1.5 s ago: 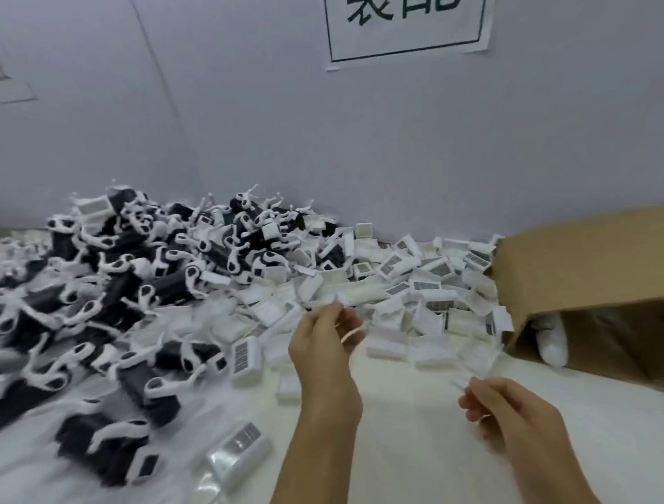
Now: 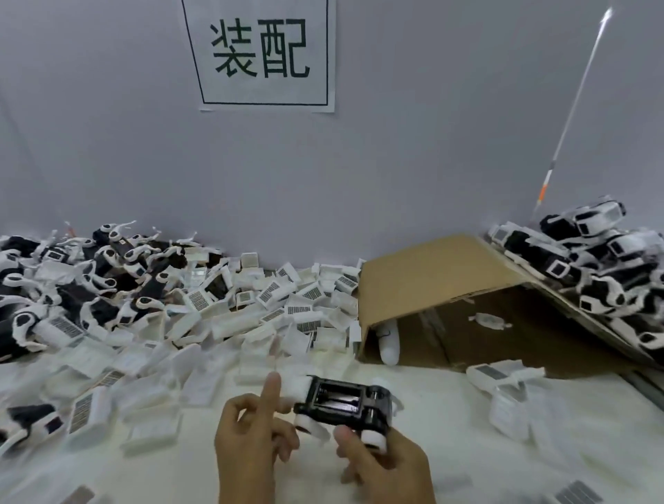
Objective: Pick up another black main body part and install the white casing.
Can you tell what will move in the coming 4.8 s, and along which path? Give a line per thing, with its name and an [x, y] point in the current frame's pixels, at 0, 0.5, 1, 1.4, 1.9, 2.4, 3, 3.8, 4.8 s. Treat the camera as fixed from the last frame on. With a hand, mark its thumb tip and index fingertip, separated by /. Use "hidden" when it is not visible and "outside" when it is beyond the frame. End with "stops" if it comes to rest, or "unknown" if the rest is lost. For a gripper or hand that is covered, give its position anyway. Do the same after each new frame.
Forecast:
black and white toy robot dog: [342, 405] [333, 387] [337, 399] [330, 405] [337, 421] [313, 392] [322, 411] [320, 408] [353, 414]
left hand: [279, 370]/[269, 406] [329, 400]/[334, 390] [342, 416]/[333, 390] [358, 424]/[347, 393] [322, 428]/[332, 382] [334, 409]/[304, 386] [307, 397]/[348, 401] [308, 399]/[349, 399] [190, 442]/[186, 398]
right hand: [326, 431]/[337, 433] [296, 464]/[310, 415] [308, 465]/[333, 412] [320, 471]/[330, 398] [313, 471]/[353, 395] [437, 398]/[376, 395] [312, 483]/[323, 455] [311, 483]/[324, 462] [367, 412]/[349, 401]

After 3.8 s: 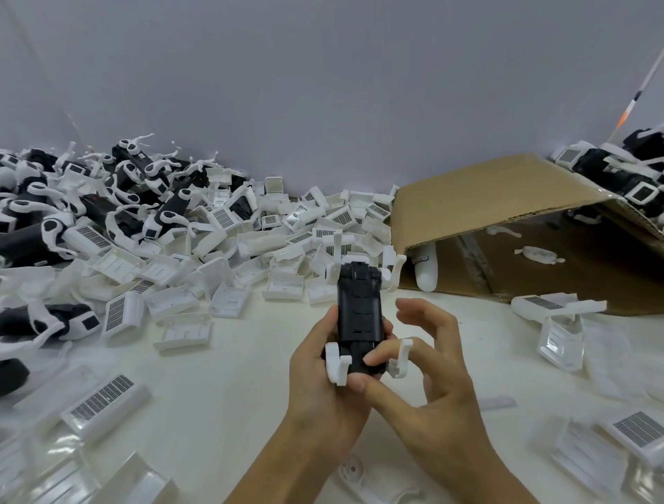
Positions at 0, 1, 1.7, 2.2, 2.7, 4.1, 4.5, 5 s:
black and white toy robot dog: [360, 317] [391, 329] [401, 326] [418, 324] [376, 337] [397, 339] [389, 333] [456, 302]
white casing with grid panel: [184, 336] [179, 324] [350, 393] [352, 331] [355, 333] [408, 338] [399, 327] [469, 296]
left hand: [346, 307]/[391, 311] [222, 347]/[216, 308] [325, 357]/[366, 338] [332, 312]/[350, 319] [346, 297]/[331, 304] [399, 344]/[374, 311] [381, 319]/[372, 302] [349, 299]/[376, 307]
right hand: [350, 387]/[365, 368] [409, 327]/[387, 318] [423, 318]/[392, 316] [437, 314]/[410, 316] [388, 337]/[369, 319] [411, 326]/[383, 325] [382, 334]/[374, 319] [482, 305]/[430, 283]

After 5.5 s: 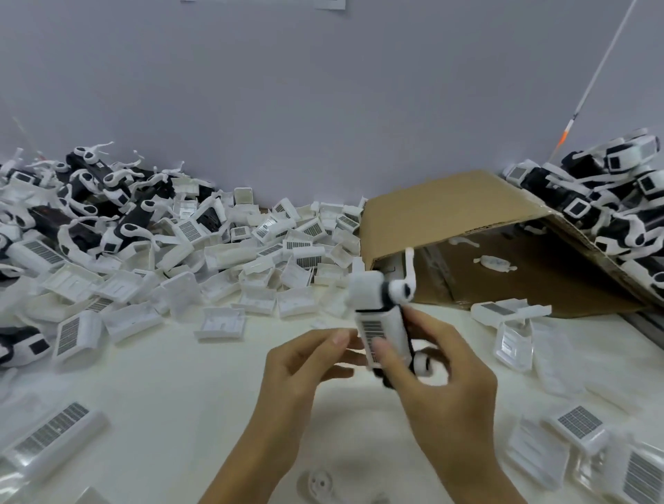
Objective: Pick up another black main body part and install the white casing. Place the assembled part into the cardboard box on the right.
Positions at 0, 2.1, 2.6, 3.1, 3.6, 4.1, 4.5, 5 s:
black and white toy robot dog: [133, 223] [128, 215] [335, 326] [367, 311] [313, 308] [349, 346] [321, 328] [308, 336]
left hand: [345, 335]/[359, 335] [141, 217]/[135, 222] [324, 347]/[334, 313] [324, 316]/[323, 355] [336, 335]/[330, 312] [329, 369]/[340, 312] [334, 342]/[306, 315] [295, 324]/[339, 325]
right hand: [370, 338]/[396, 309] [332, 330]/[336, 349] [320, 357]/[341, 295] [352, 335]/[386, 310] [315, 384]/[348, 295] [322, 379]/[353, 329] [384, 340]/[355, 302] [302, 396]/[314, 370]

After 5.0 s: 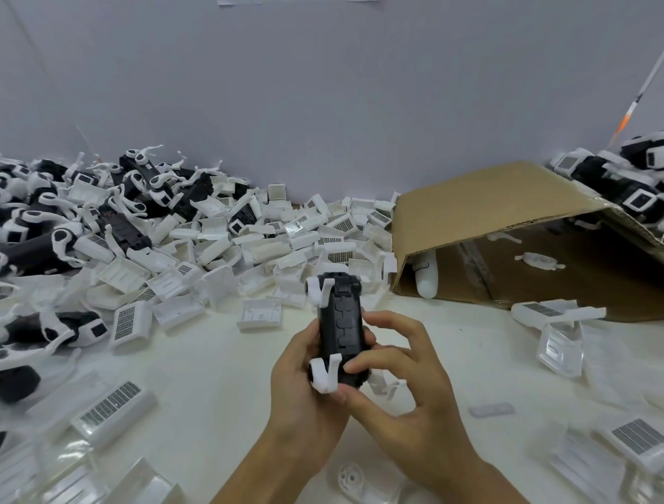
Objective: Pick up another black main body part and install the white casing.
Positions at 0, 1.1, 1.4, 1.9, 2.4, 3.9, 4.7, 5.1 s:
black and white toy robot dog: [341, 330] [334, 327] [337, 328] [391, 328] [391, 328] [387, 332] [381, 333] [381, 330]
white casing with grid panel: [259, 314] [259, 314] [259, 314] [271, 317] [318, 330] [365, 324] [380, 339] [381, 334]
left hand: [327, 318]/[371, 320] [320, 319]/[364, 315] [323, 318]/[366, 318] [279, 316]/[283, 285] [300, 301]/[313, 279] [389, 335]/[365, 310] [382, 331]/[390, 329] [381, 325]/[391, 314]
right hand: [335, 389]/[346, 364] [335, 389]/[345, 360] [329, 389]/[342, 363] [406, 319]/[382, 304] [408, 318]/[388, 301] [397, 319]/[380, 307] [390, 333]/[372, 328] [385, 328]/[369, 313]

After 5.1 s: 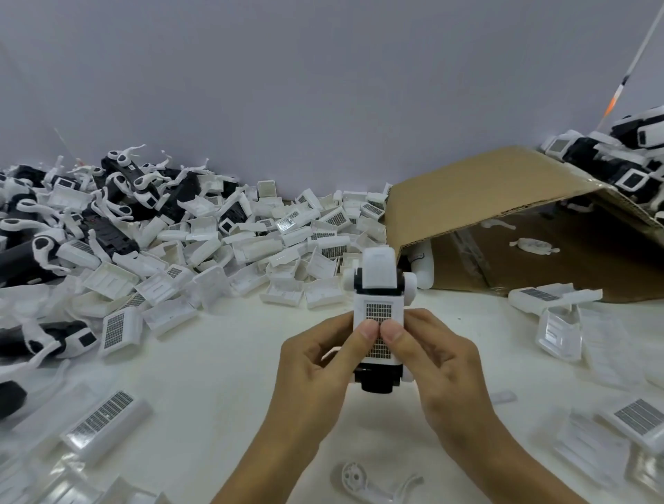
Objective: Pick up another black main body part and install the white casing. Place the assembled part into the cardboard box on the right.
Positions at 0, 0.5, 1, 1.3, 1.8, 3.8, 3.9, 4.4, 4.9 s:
black and white toy robot dog: [379, 324] [388, 322] [462, 309] [381, 302] [456, 277] hidden hidden hidden hidden
white casing with grid panel: [379, 328] [432, 313] [484, 297] [397, 323] [453, 267] hidden hidden hidden hidden
black and white toy robot dog: [110, 235] [110, 235] [110, 235] [110, 235] hidden [121, 241] [125, 240] [260, 165] [321, 296]
left hand: [378, 320]/[388, 308] [377, 348]/[371, 303] [322, 303]/[329, 325] [339, 321]/[357, 320] [326, 326]/[340, 341] [145, 272]/[135, 242] [138, 273]/[139, 244] [260, 197]/[282, 197] [345, 325]/[351, 303]
right hand: [383, 323]/[365, 308] [381, 341]/[391, 296] [460, 305]/[421, 303] [392, 333]/[396, 283] [463, 269]/[474, 286] [335, 319]/[334, 330] [337, 311]/[336, 326] [361, 282]/[343, 295] [313, 351]/[350, 301]

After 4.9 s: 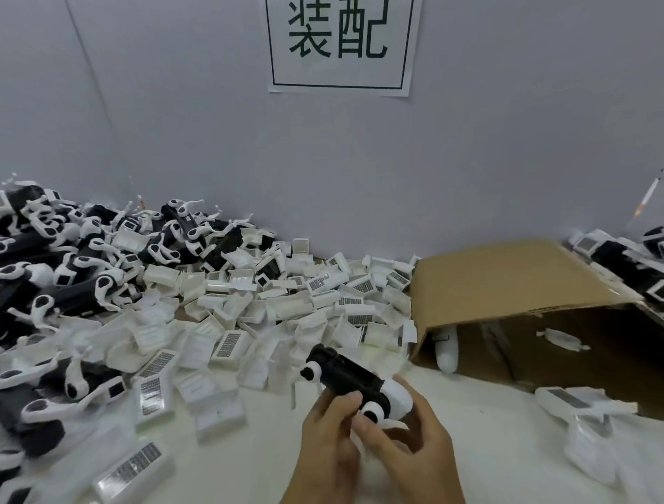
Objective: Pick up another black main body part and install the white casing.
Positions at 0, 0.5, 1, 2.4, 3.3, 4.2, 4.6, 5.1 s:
black and white toy robot dog: [355, 382] [365, 394] [396, 400] [405, 400] [373, 396] [374, 399] [388, 396] [377, 373]
left hand: [372, 411]/[377, 383] [381, 385]/[385, 376] [356, 437]/[395, 372] [366, 400]/[377, 384] [364, 393]/[359, 369] [362, 392]/[359, 365] [376, 391]/[374, 358] [300, 380]/[266, 333]
right hand: [340, 435]/[376, 382] [378, 430]/[377, 388] [418, 388]/[388, 373] [420, 405]/[378, 384] [365, 417]/[370, 379] [374, 437]/[370, 377] [432, 385]/[394, 358] [395, 428]/[378, 393]

